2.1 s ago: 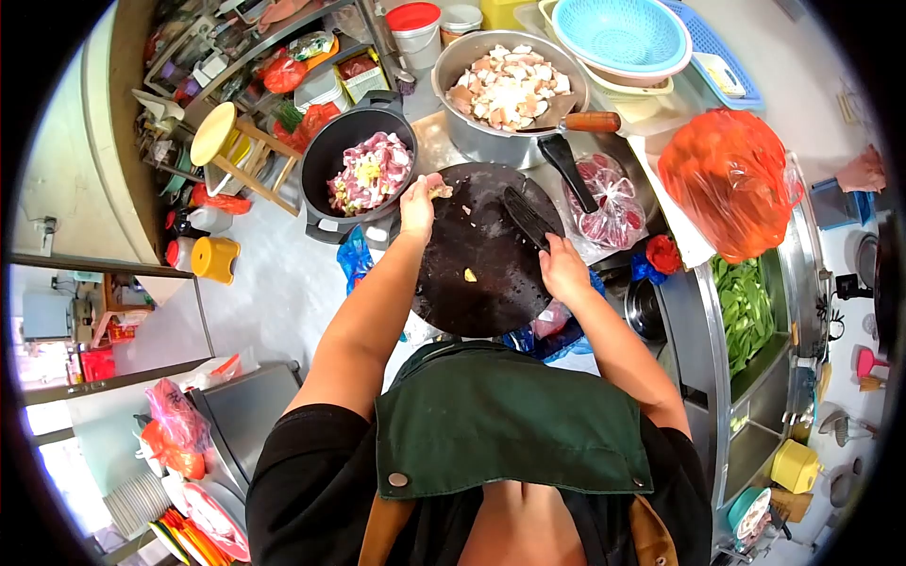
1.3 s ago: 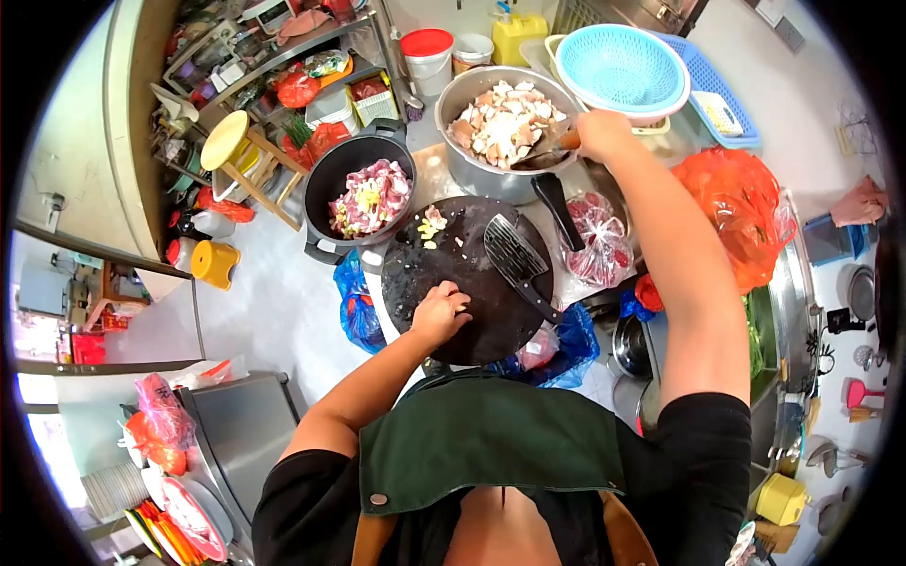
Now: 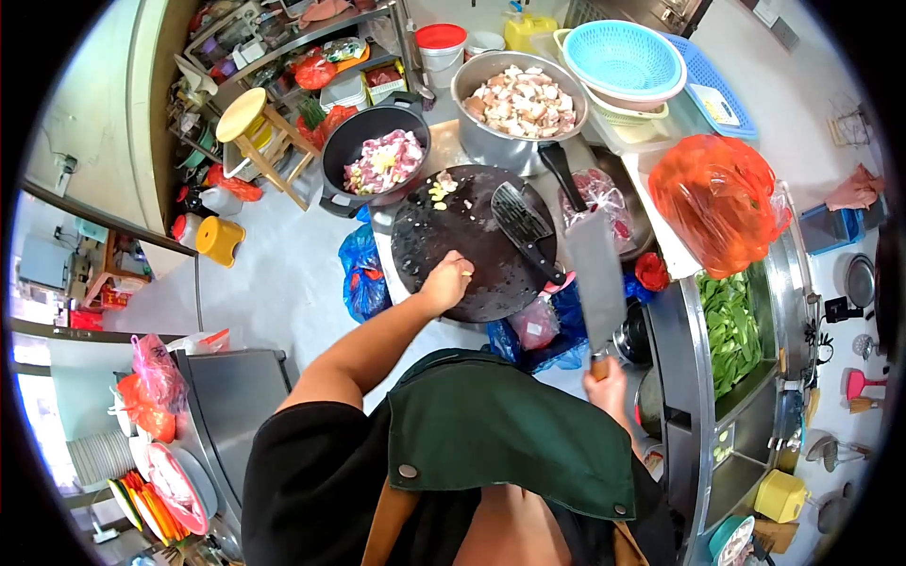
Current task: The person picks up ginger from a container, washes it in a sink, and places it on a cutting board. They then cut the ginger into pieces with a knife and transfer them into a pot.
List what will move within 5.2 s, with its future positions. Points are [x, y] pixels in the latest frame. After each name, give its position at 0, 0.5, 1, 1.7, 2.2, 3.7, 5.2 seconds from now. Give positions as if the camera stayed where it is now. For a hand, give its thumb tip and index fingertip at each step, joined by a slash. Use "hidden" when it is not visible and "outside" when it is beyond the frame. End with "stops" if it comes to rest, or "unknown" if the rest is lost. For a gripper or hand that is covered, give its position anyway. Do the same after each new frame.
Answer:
wooden-handled cleaver: [597, 283] [485, 296] [499, 279] [504, 263] [497, 281] [483, 273] [501, 268]
yellow ginger piece: [466, 273] [465, 278] [463, 284] [469, 262] [472, 260] [465, 259] [473, 256]
left hand: [469, 280]/[470, 271] [344, 290]/[338, 277] [453, 291]/[453, 281] [463, 271]/[465, 264] [460, 270]/[461, 271] [455, 268]/[454, 269] [470, 265]/[468, 254]
right hand: [588, 370]/[598, 363] [510, 365]/[519, 352] [509, 376]/[512, 362] [534, 322]/[545, 321] [526, 336]/[538, 337] [513, 331]/[525, 333] [530, 329]/[540, 333]

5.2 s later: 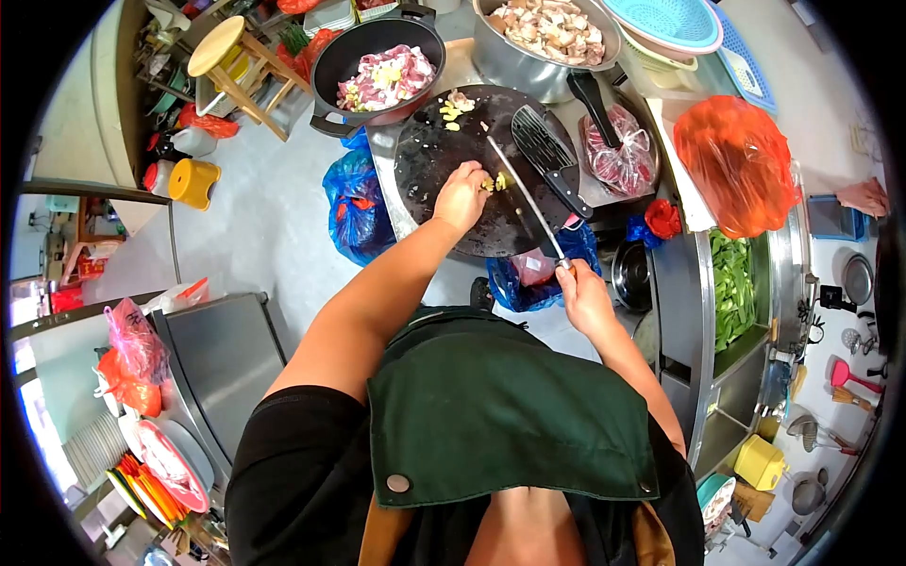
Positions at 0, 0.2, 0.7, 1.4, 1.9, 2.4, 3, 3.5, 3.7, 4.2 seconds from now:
wooden-handled cleaver: [527, 200] [529, 200] [512, 206] [508, 207] [521, 202] [523, 204] [561, 221] [554, 263] [570, 266] [532, 228]
left hand: [487, 194]/[485, 181] [490, 197]/[492, 186] [483, 199]/[482, 199] [477, 204]/[476, 201] [479, 197]/[479, 190] [478, 194]/[479, 189] [493, 217]/[486, 179] [531, 238]/[524, 197] [492, 186]/[491, 164] [498, 199]/[493, 171]
right hand: [559, 269]/[567, 274] [559, 268]/[566, 274] [547, 271]/[555, 276] [543, 275]/[553, 281] [551, 272]/[556, 279] [555, 272]/[557, 279] [583, 295]/[578, 302] [586, 323]/[595, 306] [591, 340]/[595, 336] [546, 292]/[534, 299]

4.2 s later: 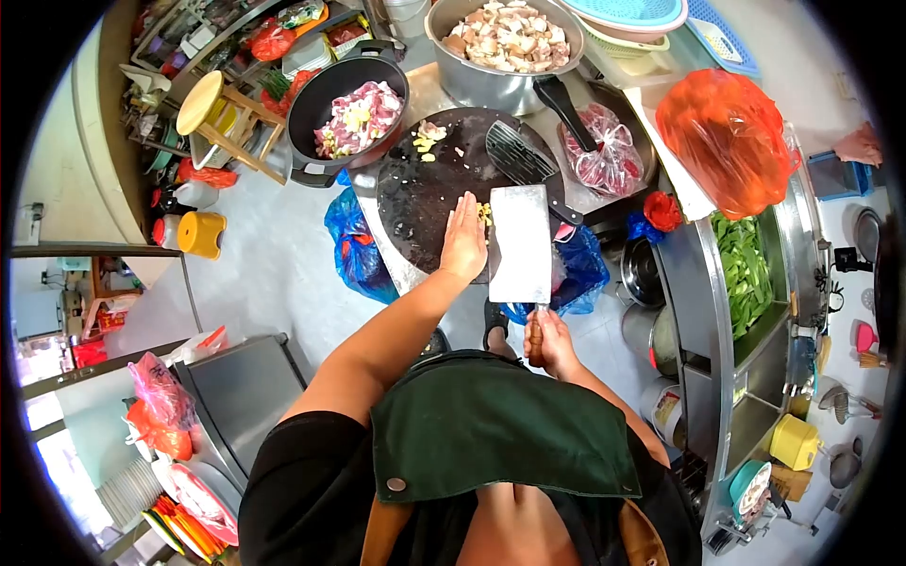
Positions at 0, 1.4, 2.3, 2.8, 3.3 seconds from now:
wooden-handled cleaver: [520, 248] [703, 260] [723, 493] [743, 482] [767, 421]
left hand: [481, 224]/[472, 196] [513, 53]/[519, 23] [748, 340]/[756, 330] [800, 384]/[793, 383] [797, 382]/[796, 377]
right hand: [542, 310]/[531, 318] [675, 337]/[673, 325] [682, 509]/[682, 508] [713, 497]/[713, 495] [748, 441]/[746, 443]

